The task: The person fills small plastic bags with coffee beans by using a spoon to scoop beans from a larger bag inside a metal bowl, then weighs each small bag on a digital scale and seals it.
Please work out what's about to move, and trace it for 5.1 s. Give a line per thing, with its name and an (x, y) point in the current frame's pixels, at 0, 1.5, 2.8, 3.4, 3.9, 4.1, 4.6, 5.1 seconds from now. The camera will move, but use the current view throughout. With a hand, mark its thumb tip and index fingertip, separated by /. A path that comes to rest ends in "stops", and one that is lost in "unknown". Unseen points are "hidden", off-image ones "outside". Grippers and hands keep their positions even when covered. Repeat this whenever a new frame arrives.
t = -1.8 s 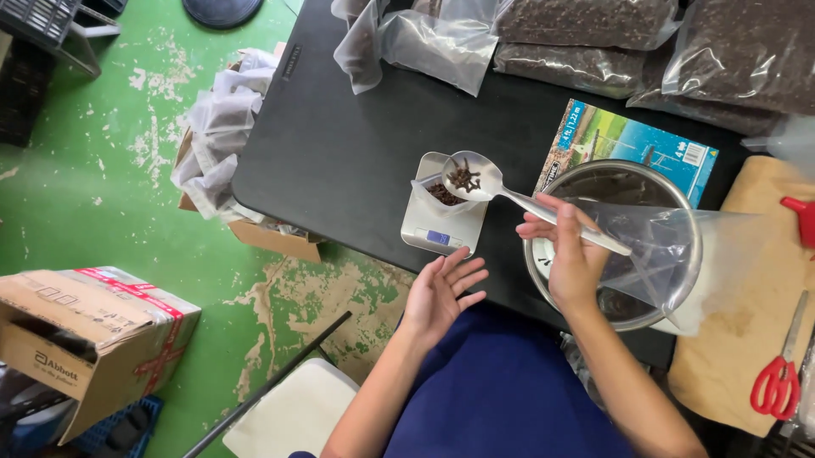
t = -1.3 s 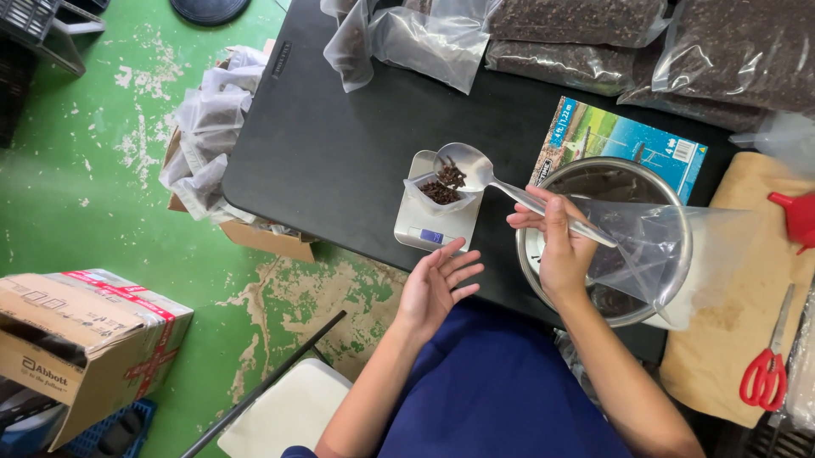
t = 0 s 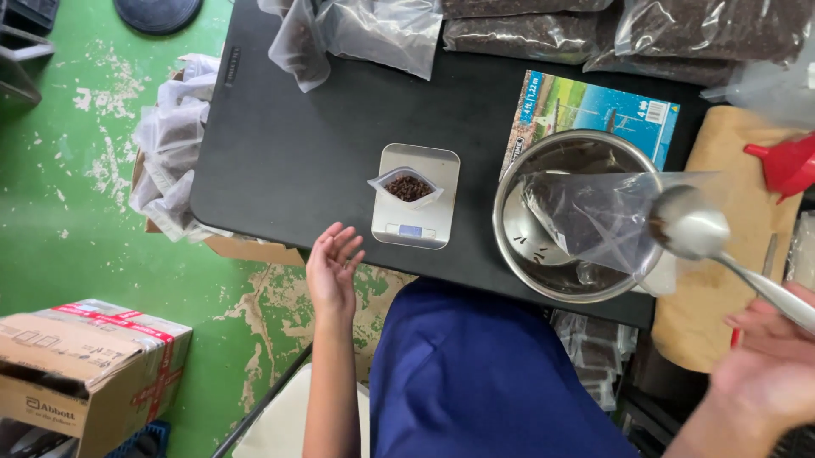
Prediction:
metal spoon: (739, 267) (667, 219) stops
small translucent zip pouch: (407, 190) (536, 266) (384, 207) (297, 77) stops
small translucent zip pouch: hidden hidden hidden hidden hidden (707, 204) (475, 271) (482, 265)
left hand: (331, 241)/(342, 226) (549, 271)/(553, 263) (370, 182)/(376, 187) (333, 144)/(292, 132) (535, 260)/(551, 241) (624, 289)/(644, 272) (544, 315)/(505, 321) (534, 299)/(500, 314)
right hand: outside/(774, 293) (575, 268)/(580, 270) (519, 296)/(524, 265) (682, 256)/(687, 260) unknown

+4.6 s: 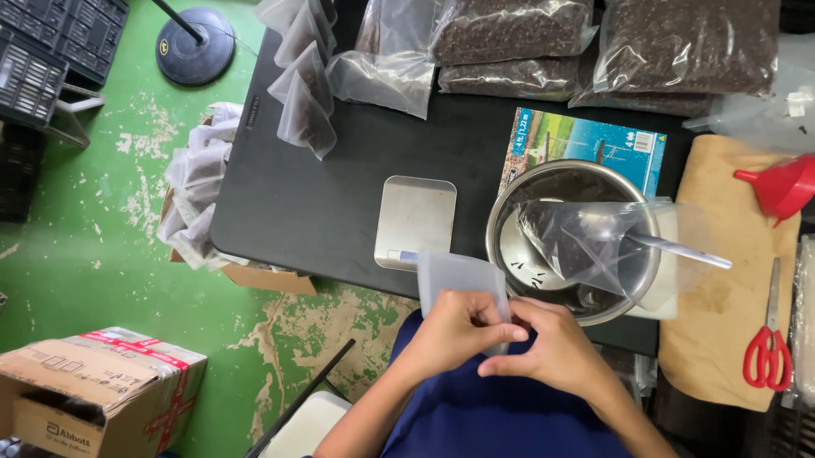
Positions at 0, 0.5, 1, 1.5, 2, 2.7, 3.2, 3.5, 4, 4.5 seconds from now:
small translucent zip pouch: (461, 290) (468, 285) (488, 297) (474, 274) (476, 285) (454, 270) (461, 251) (433, 266) (483, 248) (493, 261)
left hand: (524, 331)/(487, 337) (516, 316)/(485, 331) (525, 310)/(502, 331) (501, 313)/(487, 324) (510, 325)/(495, 333) (487, 294)/(471, 312) (481, 290)/(470, 304) (491, 308)/(482, 311) (506, 295)/(499, 290) (434, 243)/(419, 226)
right hand: (481, 369)/(506, 334) (488, 336)/(495, 332) (521, 314)/(502, 330) (515, 312)/(493, 296) (486, 342)/(493, 323) (502, 290)/(513, 313) (501, 290)/(497, 294) (493, 302)/(481, 270) (504, 296)/(520, 260) (515, 296)/(540, 257)

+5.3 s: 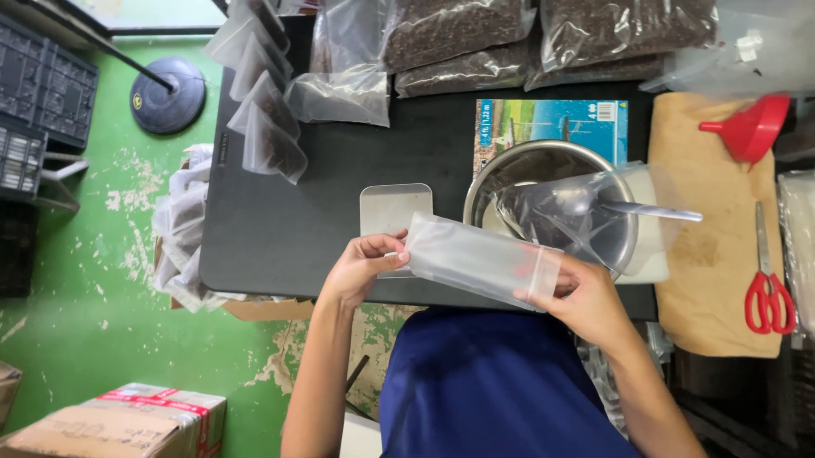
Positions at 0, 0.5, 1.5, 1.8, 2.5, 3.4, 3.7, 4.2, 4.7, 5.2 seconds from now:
metal spoon: (624, 207) (624, 207) (599, 199) (610, 206) (642, 219) (672, 204) (697, 211) (601, 219) (628, 211) (678, 223)
small translucent zip pouch: (481, 261) (499, 270) (523, 250) (531, 237) (510, 254) (569, 207) (521, 221) (536, 231) (531, 221) (556, 212)
large open clear bag of beans: (576, 216) (576, 216) (582, 209) (591, 214) (632, 198) (632, 198) (632, 198) (589, 209) (613, 216) (613, 216)
left hand: (412, 260)/(408, 249) (508, 308)/(510, 245) (488, 213)/(525, 224) (494, 199)/(528, 208) (504, 212)/(517, 210) (589, 248)/(581, 153) (537, 219)/(514, 178) (551, 227)/(519, 188) (552, 233)/(519, 180) (562, 247)/(552, 173)
right hand: (513, 291)/(527, 250) (641, 257)/(654, 249) (612, 205)/(612, 210) (619, 223)/(620, 213) (666, 222)/(671, 230) (684, 210)/(729, 243) (759, 254)/(750, 259) (611, 220)/(613, 235) (652, 217)/(655, 218) (712, 228)/(718, 237)

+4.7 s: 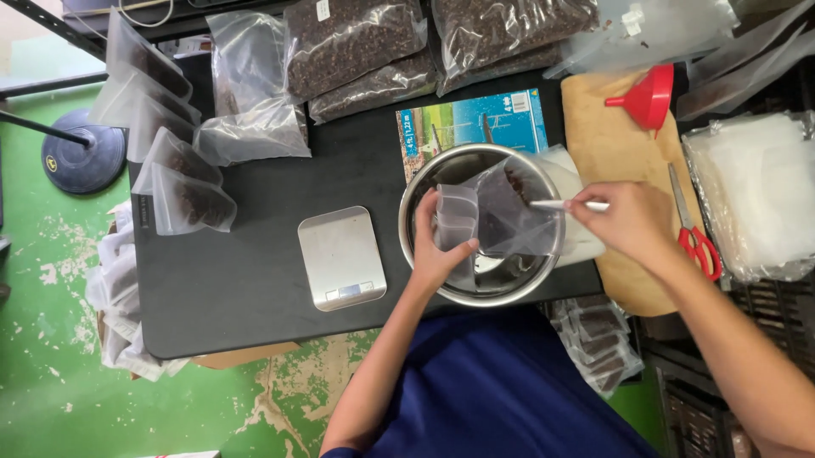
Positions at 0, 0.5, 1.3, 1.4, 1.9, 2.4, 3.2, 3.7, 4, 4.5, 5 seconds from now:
metal spoon: (545, 204) (589, 208) (547, 214) (538, 219) (525, 200) (534, 207) (614, 207) (611, 192) (660, 200) (631, 222) (571, 214)
small translucent zip pouch: (457, 232) (470, 224) (464, 217) (466, 216) (455, 238) (464, 225) (494, 208) (471, 226) (408, 241) (311, 263) (313, 257)
left hand: (478, 241)/(440, 193) (485, 256)/(460, 187) (483, 248)/(444, 177) (481, 245)/(435, 178) (470, 235)/(433, 208) (484, 230)/(444, 199) (509, 239)/(476, 173) (486, 254)/(442, 195) (421, 267)/(361, 229) (332, 272)/(265, 258) (248, 336)/(238, 317)
right hand: (568, 205)/(573, 204) (620, 208)/(629, 213) (577, 212)/(600, 243) (586, 220)/(583, 258) (547, 202)/(547, 203) (554, 208)/(562, 210) (654, 218)/(663, 224) (658, 213)/(668, 217) (688, 234)/(701, 222) (698, 261)/(682, 260) (591, 215)/(586, 210)

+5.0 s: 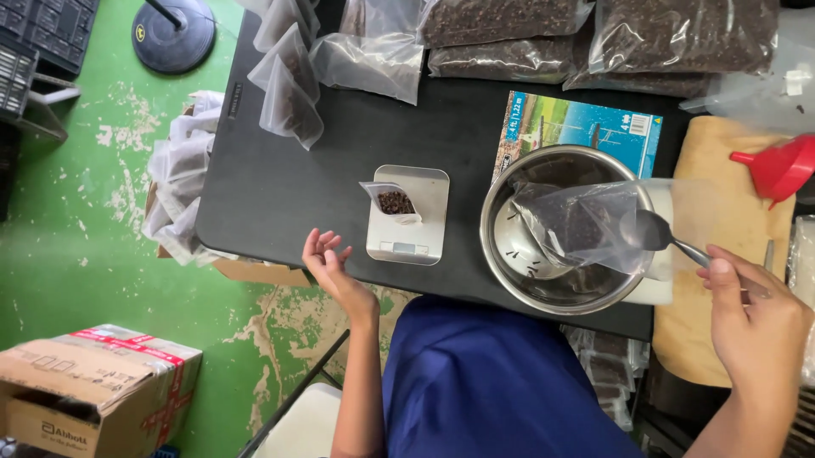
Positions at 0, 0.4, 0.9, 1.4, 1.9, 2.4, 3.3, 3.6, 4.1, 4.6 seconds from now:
metal spoon: (694, 252) (685, 240) (658, 233) (640, 216) (609, 245) (686, 265) (609, 255) (550, 234) (533, 250) (786, 273)
small translucent zip pouch: (393, 204) (393, 204) (393, 204) (393, 204) (393, 204) (393, 204) (399, 203) (438, 205) (440, 207) (407, 210)
left hand: (325, 252)/(317, 232) (326, 256)/(329, 236) (330, 257)/(335, 238) (483, 222)/(503, 214) (548, 193)/(545, 210) (531, 210)/(523, 212) (436, 222)/(360, 183) (454, 233)/(418, 174) (459, 237)/(413, 174) (437, 246)/(361, 188)
right hand: (722, 259)/(710, 253) (707, 245)/(698, 240) (697, 230)/(684, 227) (655, 228)/(649, 216) (614, 242)/(602, 238) (748, 297)/(731, 293) (687, 294)/(665, 288) (609, 258)/(590, 243) (559, 313)/(558, 294) outside

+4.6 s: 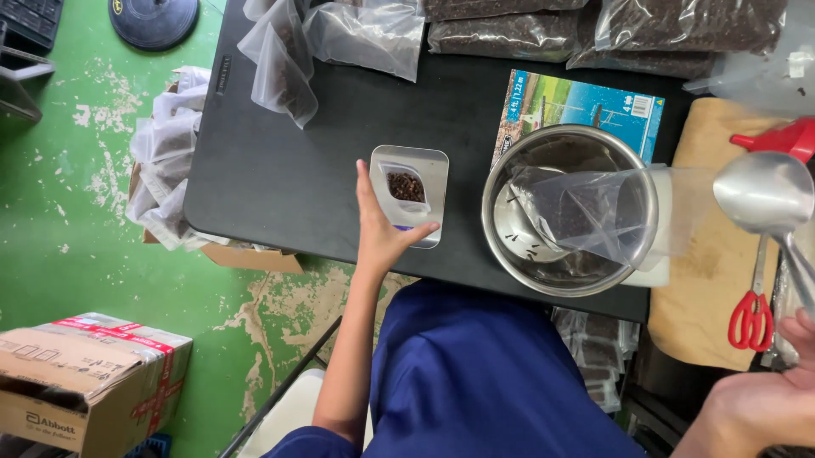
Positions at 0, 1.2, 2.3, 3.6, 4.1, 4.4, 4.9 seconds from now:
metal spoon: (787, 248) (761, 245) (584, 253) (741, 262) (651, 214) (657, 219) (645, 219)
small translucent zip pouch: (405, 188) (405, 188) (473, 231) (402, 179) (402, 179) (402, 179) (496, 211)
left hand: (435, 225)/(356, 165) (429, 223)/(355, 169) (487, 263)/(463, 182) (383, 222)/(290, 188) (378, 232)/(289, 204) (413, 218)/(335, 172) (517, 242)/(473, 172)
right hand: outside outside/(794, 297) (656, 279)/(632, 268) (803, 296)/(774, 280) (674, 224)/(668, 216) (697, 237)/(735, 222) (642, 295)/(673, 257)

